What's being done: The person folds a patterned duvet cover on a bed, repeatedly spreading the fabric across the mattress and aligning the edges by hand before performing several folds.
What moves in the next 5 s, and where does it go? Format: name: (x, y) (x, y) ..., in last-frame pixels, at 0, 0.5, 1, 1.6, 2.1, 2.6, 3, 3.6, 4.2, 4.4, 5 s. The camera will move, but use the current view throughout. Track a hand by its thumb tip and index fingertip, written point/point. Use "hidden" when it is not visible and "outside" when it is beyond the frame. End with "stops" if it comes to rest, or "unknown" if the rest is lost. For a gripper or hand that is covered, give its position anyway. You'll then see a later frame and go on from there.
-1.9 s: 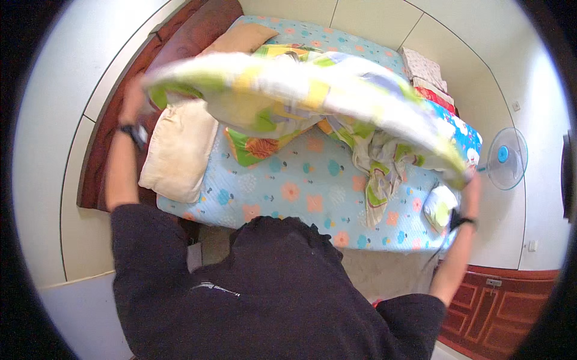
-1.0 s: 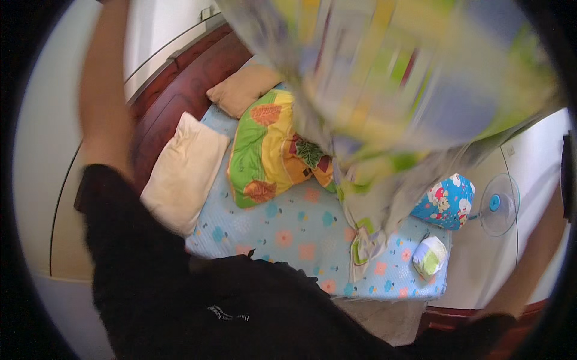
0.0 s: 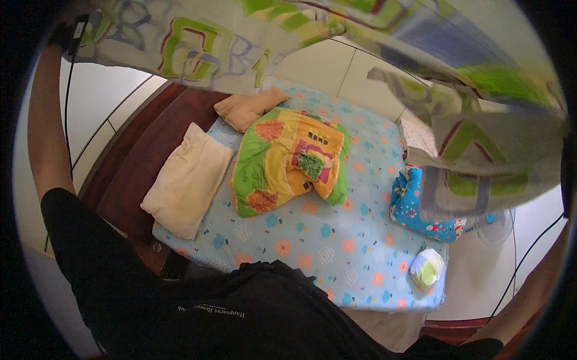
green, yellow and white patterned duvet cover: (397, 31) (388, 64) (338, 144) (276, 225) (275, 222) (321, 152) (317, 136) (300, 170) (300, 157) (297, 163) (300, 176)
left hand: (271, 43)/(269, 48) outside (146, 11)/(141, 13) (192, 288)/(190, 294) (186, 258)/(185, 267) (258, 51)/(262, 52) (267, 84)/(267, 69) (236, 176)/(226, 172) (284, 189)/(290, 191) (254, 237)/(254, 237) (245, 169)/(256, 165)
right hand: (528, 254)/(527, 250) (547, 221)/(547, 217) (536, 173)/(536, 168) (360, 339)/(355, 337) (375, 322)/(372, 322) (441, 131)/(434, 132) (403, 150)/(405, 141) (317, 265)/(318, 267) (308, 191)/(297, 190) (309, 190)/(307, 186) (352, 212)/(352, 205)

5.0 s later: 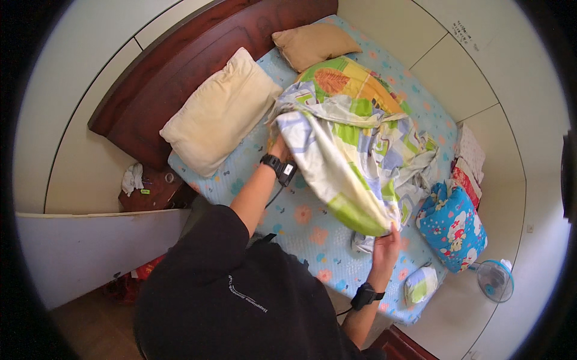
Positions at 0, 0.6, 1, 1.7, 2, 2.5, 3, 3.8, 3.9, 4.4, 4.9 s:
green, yellow and white patterned duvet cover: (356, 157) (350, 167) (358, 178) (371, 210) (373, 205) (339, 132) (332, 142) (322, 161) (315, 155) (327, 151) (350, 159)
left hand: (295, 123)/(309, 122) (340, 202)/(331, 206) (292, 167)/(294, 173) (332, 196)/(328, 174) (349, 185)/(349, 182) outside (277, 177)/(285, 181) (160, 114)/(159, 100) (125, 98)/(122, 82) (212, 183)/(205, 169) (309, 177)/(312, 182)
right hand: (394, 226)/(397, 215) (317, 206)/(318, 202) (350, 196)/(344, 198) (382, 308)/(377, 300) (373, 340)/(374, 332) (328, 237)/(326, 245) (298, 175)/(293, 182) (332, 258)/(336, 255) (338, 260)/(342, 257) (370, 241)/(363, 239) (404, 317)/(403, 312)

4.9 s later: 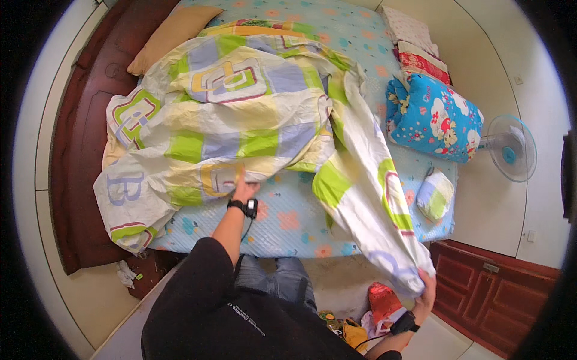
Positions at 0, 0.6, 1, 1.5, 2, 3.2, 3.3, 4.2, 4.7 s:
green, yellow and white patterned duvet cover: (257, 130) (269, 170) (262, 158) (244, 151) (319, 143) (267, 186) (269, 183) (233, 148) (353, 133)
left hand: (242, 170)/(251, 170) (131, 170)/(132, 173) (197, 204)/(181, 202) (231, 222)/(229, 226) (273, 216)/(272, 215) (199, 268)/(196, 268) (202, 269)/(199, 269) (270, 107)/(253, 107) (305, 26)/(310, 30)
right hand: (422, 271)/(421, 262) (399, 301)/(398, 305) (368, 208)/(377, 201) (336, 198)/(338, 196) (510, 125)/(519, 121) (368, 173)/(384, 158) (365, 169)/(380, 154) (382, 287)/(383, 284) (513, 119)/(520, 123)

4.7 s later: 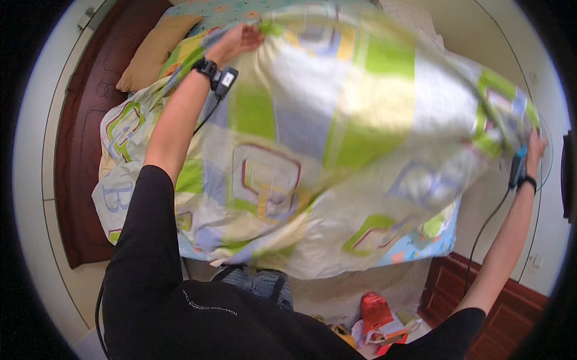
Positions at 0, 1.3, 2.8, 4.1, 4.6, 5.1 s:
green, yellow and white patterned duvet cover: (311, 144) (273, 174) (243, 165) (246, 129) (257, 142) (269, 150)
left hand: (249, 28)/(259, 30) (262, 248)/(262, 247) (166, 240)/(172, 235) (168, 261)/(181, 253) (128, 157)/(141, 148) (150, 135)/(152, 131)
right hand: (526, 122)/(533, 126) (391, 266)/(388, 265) (321, 254)/(316, 258) (201, 247)/(205, 243) (263, 345)/(271, 339) (256, 343)/(262, 340)

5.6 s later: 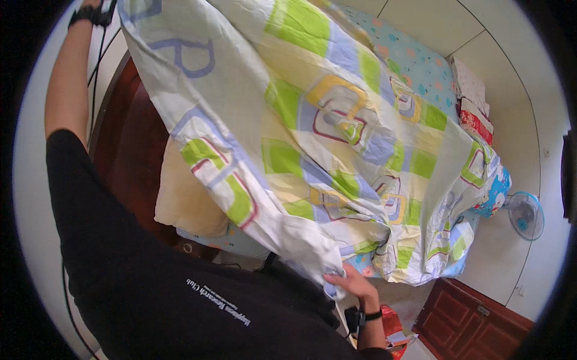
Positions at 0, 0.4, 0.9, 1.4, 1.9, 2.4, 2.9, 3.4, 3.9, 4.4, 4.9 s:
green, yellow and white patterned duvet cover: (329, 144) (347, 165) (360, 189) (344, 192) (343, 185) (350, 181) (314, 158) (325, 181) (332, 193) (306, 209) (321, 211)
right hand: (325, 278)/(322, 270) (253, 204)/(248, 200) (302, 236)/(305, 222) (327, 247)/(327, 242) (331, 158)/(330, 134) (319, 136)/(320, 128) (332, 79)/(336, 66) (341, 290)/(340, 289) (351, 269)/(351, 264) (353, 244)/(353, 248) (361, 273)/(358, 270)

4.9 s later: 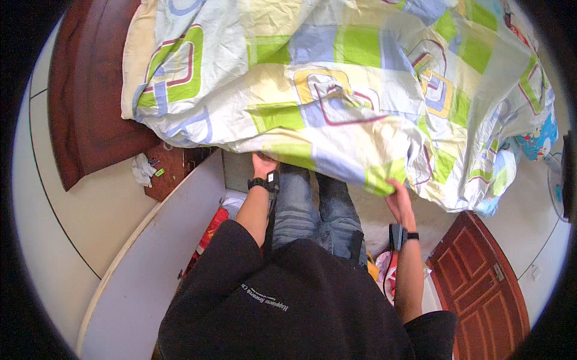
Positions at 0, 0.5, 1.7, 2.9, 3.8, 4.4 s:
green, yellow and white patterned duvet cover: (343, 90) (343, 85) (346, 29) (366, 11) (390, 24) (402, 31)
left hand: (254, 145)/(267, 144) (211, 164)/(219, 160) (149, 146)/(142, 144) (229, 23)/outside (290, 23)/outside unknown
right hand: (392, 180)/(388, 174) (386, 213)/(377, 216) (492, 144)/(482, 131) (282, 31)/(281, 24) (386, 8)/(346, 10) (316, 29)/outside

